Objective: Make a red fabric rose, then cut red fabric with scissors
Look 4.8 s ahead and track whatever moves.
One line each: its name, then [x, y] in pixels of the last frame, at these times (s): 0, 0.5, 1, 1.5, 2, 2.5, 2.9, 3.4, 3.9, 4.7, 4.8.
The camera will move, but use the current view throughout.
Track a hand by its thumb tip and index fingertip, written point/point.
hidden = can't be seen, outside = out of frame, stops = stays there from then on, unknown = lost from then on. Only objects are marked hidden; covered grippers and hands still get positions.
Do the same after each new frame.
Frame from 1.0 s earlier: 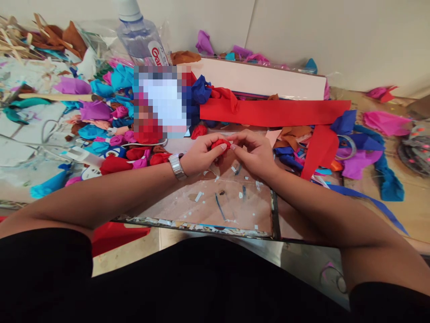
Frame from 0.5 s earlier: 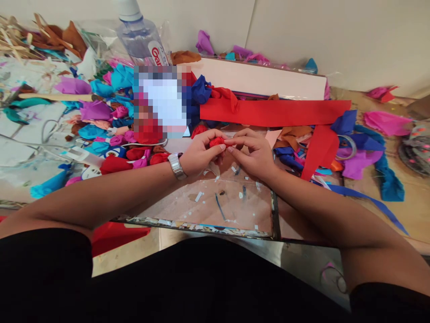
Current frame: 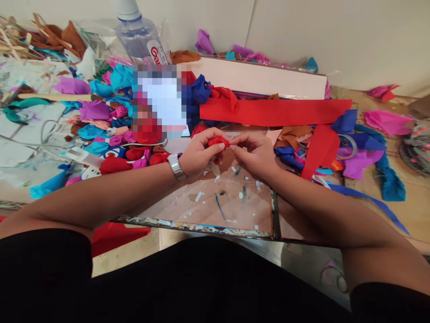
red fabric rose: [219, 143] [218, 143] [219, 145] [219, 145] [220, 148] [221, 145] [224, 149] [226, 150] [227, 150] [229, 156] [230, 157]
left hand: [229, 146]/[227, 142] [228, 149]/[228, 139] [229, 155]/[228, 140] [227, 152]/[227, 138] [229, 160]/[229, 142] [232, 158]/[229, 138] [232, 146]/[226, 149] [233, 147]/[226, 148] [233, 145]/[225, 148] [232, 151]/[224, 153] [233, 151]/[225, 153]
right hand: [227, 146]/[229, 145] [229, 146]/[230, 141] [227, 150]/[230, 142] [231, 145]/[230, 142] [227, 145]/[229, 147] [231, 145]/[232, 136] [231, 147]/[231, 139] [231, 147]/[231, 137] [231, 148]/[231, 137] [229, 147]/[231, 147] [228, 148]/[231, 149]

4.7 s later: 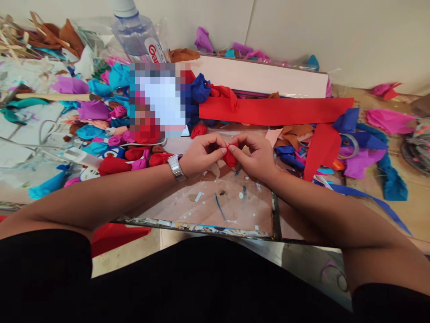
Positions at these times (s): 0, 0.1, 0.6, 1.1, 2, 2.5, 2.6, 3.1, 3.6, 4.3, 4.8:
red fabric rose: [229, 156] [230, 157] [227, 159] [223, 157] [227, 157] [221, 149] [221, 148] [219, 149] stops
left hand: [232, 151]/[224, 153] [233, 151]/[225, 153] [232, 149]/[222, 156] [225, 145]/[221, 153] [232, 152]/[223, 153] [229, 152]/[223, 149] [229, 153]/[223, 150] [230, 155]/[227, 152] [228, 154]/[223, 156] [227, 151]/[223, 153] [229, 150]/[224, 152]
right hand: [229, 147]/[231, 147] [228, 148]/[231, 149] [225, 150]/[228, 150] [227, 153]/[223, 152] [226, 147]/[229, 149] [226, 150]/[228, 149] [225, 151]/[228, 149] [227, 147]/[227, 146] [226, 150]/[225, 148] stops

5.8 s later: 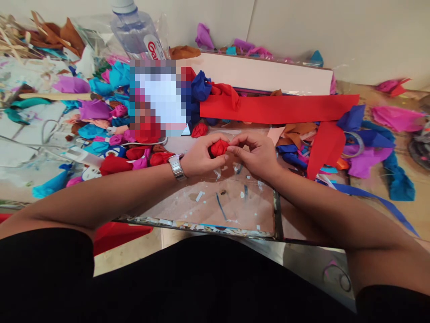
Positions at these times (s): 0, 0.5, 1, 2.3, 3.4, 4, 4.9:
red fabric rose: [219, 148] [220, 139] [221, 141] [221, 140] [220, 139] [233, 144] [237, 141]
left hand: [232, 159]/[230, 149] [235, 153]/[228, 137] [235, 160]/[229, 135] [236, 155]/[227, 141] [231, 153]/[228, 148] [238, 159]/[230, 153] [231, 141]/[227, 141]
right hand: [225, 148]/[230, 147] [230, 145]/[235, 141] [229, 145]/[231, 144] [228, 149]/[225, 146] [224, 152]/[227, 158] [229, 152]/[226, 137] [231, 148]/[234, 139]

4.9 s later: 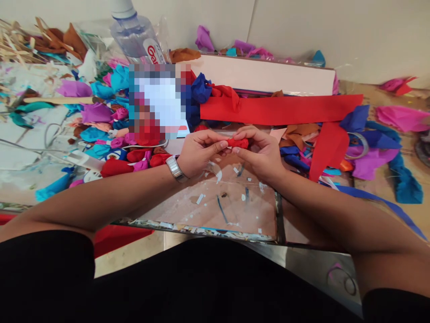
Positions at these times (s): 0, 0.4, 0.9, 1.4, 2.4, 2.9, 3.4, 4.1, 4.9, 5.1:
red fabric rose: [238, 144] [238, 145] [240, 145] [240, 145] [240, 143] [238, 144] [237, 143] [232, 148] stops
left hand: [232, 143]/[227, 143] [234, 147]/[228, 143] [234, 146]/[229, 143] [233, 145]/[226, 144] [236, 146]/[225, 147] [232, 143]/[221, 145] [230, 142]/[220, 143] [236, 151]/[231, 151] [222, 144]/[223, 135] [227, 149]/[223, 139]

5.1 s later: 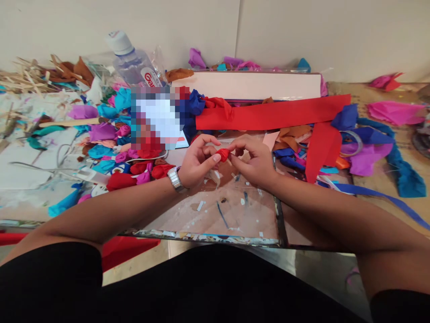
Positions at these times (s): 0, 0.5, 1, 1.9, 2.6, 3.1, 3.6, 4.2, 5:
left hand: [221, 156]/[218, 147] [222, 158]/[217, 148] [220, 161]/[218, 149] [218, 165]/[218, 150] [216, 165]/[219, 151] [218, 162]/[219, 150] [221, 161]/[219, 151] [227, 164]/[221, 147] [229, 167]/[225, 146]
right hand: [228, 154]/[228, 153] [229, 154]/[227, 153] [227, 155]/[225, 155] [227, 156]/[224, 156] [228, 156]/[224, 156] [228, 155]/[225, 155] [228, 156]/[225, 156] [224, 154]/[226, 151] [225, 156]/[231, 144]

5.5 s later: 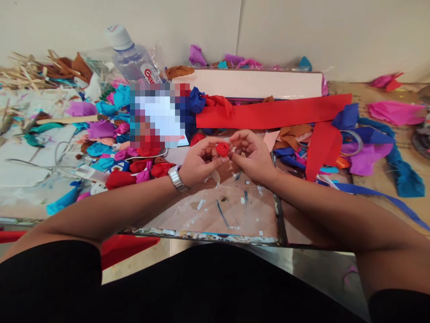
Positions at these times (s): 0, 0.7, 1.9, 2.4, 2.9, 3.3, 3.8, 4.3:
red fabric rose: [222, 149] [221, 145] [224, 145] [226, 145] [227, 138] [217, 147] [143, 156] [137, 169]
left hand: [230, 165]/[228, 145] [226, 155]/[224, 149] [227, 157]/[222, 150] [227, 157]/[220, 143] [234, 196]/[214, 193] [237, 268]/[230, 248] [235, 257]/[228, 249] [236, 258]/[236, 247]
right hand: [225, 155]/[231, 142] [223, 159]/[232, 143] [225, 159]/[232, 149] [225, 152]/[231, 150] [226, 147]/[234, 148] [217, 156]/[224, 156] [150, 162]/[156, 161] [145, 170]/[148, 169]

